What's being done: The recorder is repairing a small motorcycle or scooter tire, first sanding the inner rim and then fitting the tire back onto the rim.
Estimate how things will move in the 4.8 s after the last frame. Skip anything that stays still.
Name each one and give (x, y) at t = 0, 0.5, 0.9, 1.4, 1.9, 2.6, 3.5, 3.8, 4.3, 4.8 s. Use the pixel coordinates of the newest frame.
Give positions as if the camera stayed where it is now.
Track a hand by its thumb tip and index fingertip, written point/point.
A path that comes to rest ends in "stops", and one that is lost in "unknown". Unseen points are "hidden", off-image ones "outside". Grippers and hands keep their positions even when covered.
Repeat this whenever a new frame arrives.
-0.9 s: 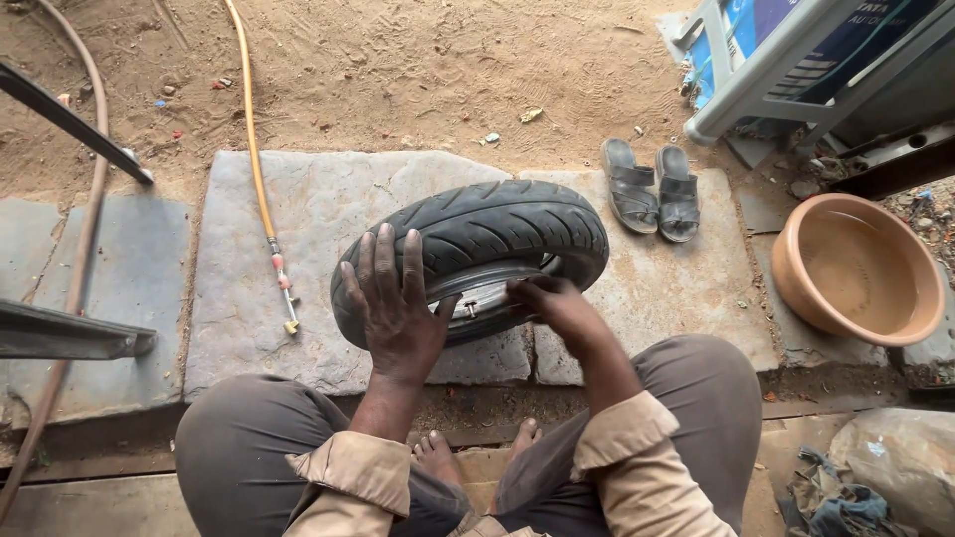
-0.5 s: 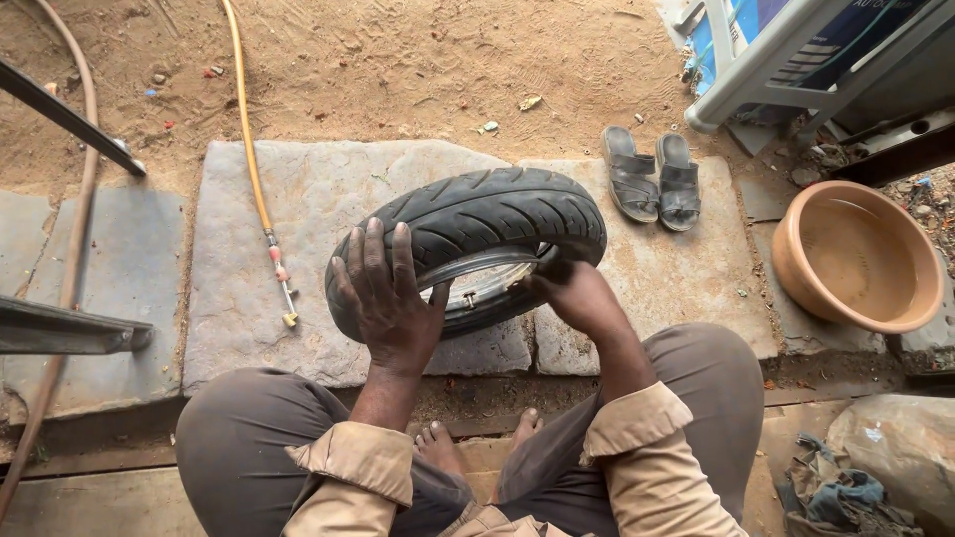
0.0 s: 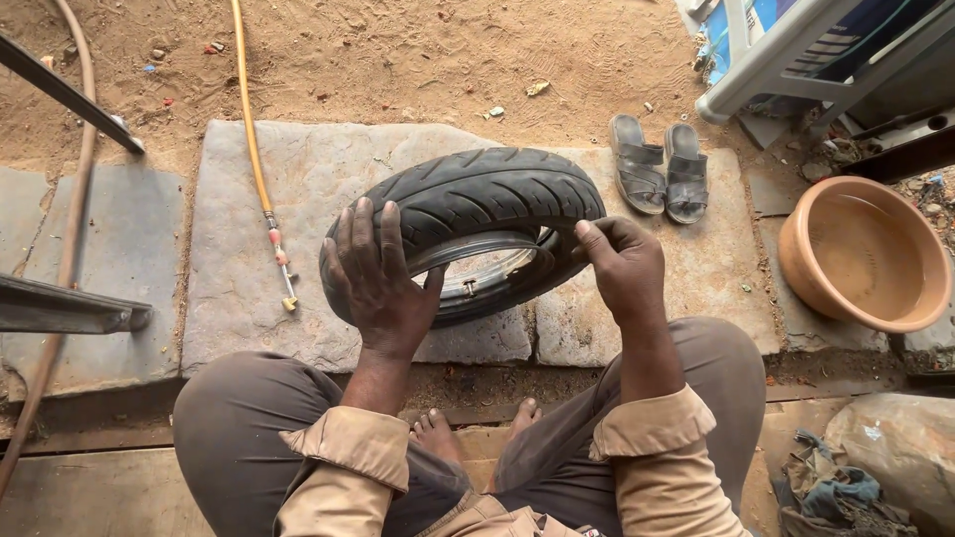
black scooter tire on metal rim: (463, 237) (457, 236) (453, 238) (473, 247) (481, 249) (482, 254) (481, 259) (474, 262) (463, 267) (487, 256)
left hand: (443, 260)/(390, 205) (434, 260)/(374, 206) (432, 259)/(366, 210) (472, 264)/(420, 211) (478, 262)/(434, 198) (478, 297)/(485, 315) (482, 301)/(486, 315) (479, 304)/(483, 317) (481, 306)/(481, 321) (492, 313)/(489, 319)
right hand: (576, 232)/(572, 236) (534, 289)/(548, 282) (564, 242)/(570, 244) (487, 274)/(511, 169) (490, 262)/(521, 176) (488, 272)/(518, 201) (484, 268)/(518, 209) (491, 260)/(522, 208) (489, 255)/(518, 212) (499, 255)/(538, 209)

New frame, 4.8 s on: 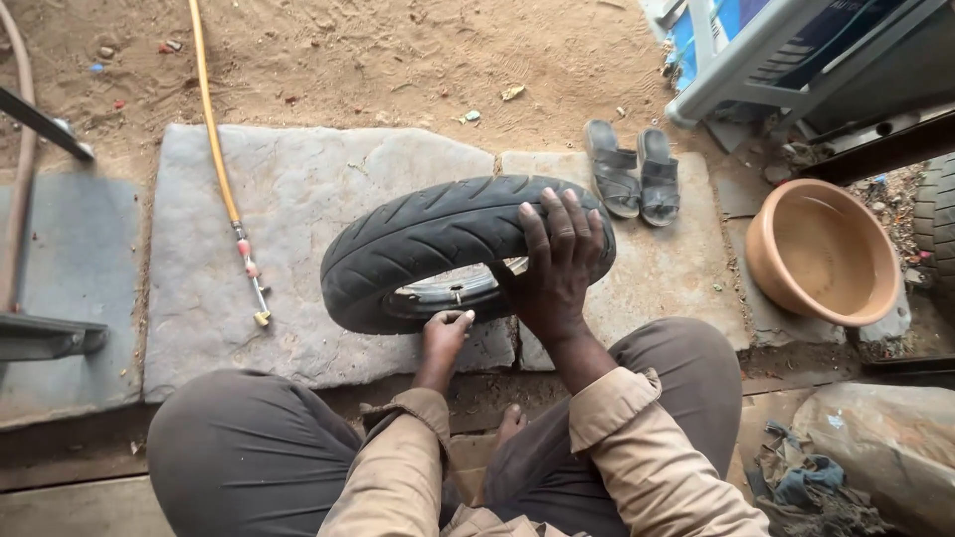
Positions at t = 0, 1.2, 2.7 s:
black scooter tire on metal rim: (467, 254) (422, 272) (445, 265)
left hand: (469, 309)/(466, 315) (463, 296)/(468, 308) (458, 304)/(449, 325)
right hand: (485, 254)/(526, 207) (479, 264)/(501, 224) (487, 252)/(511, 214)

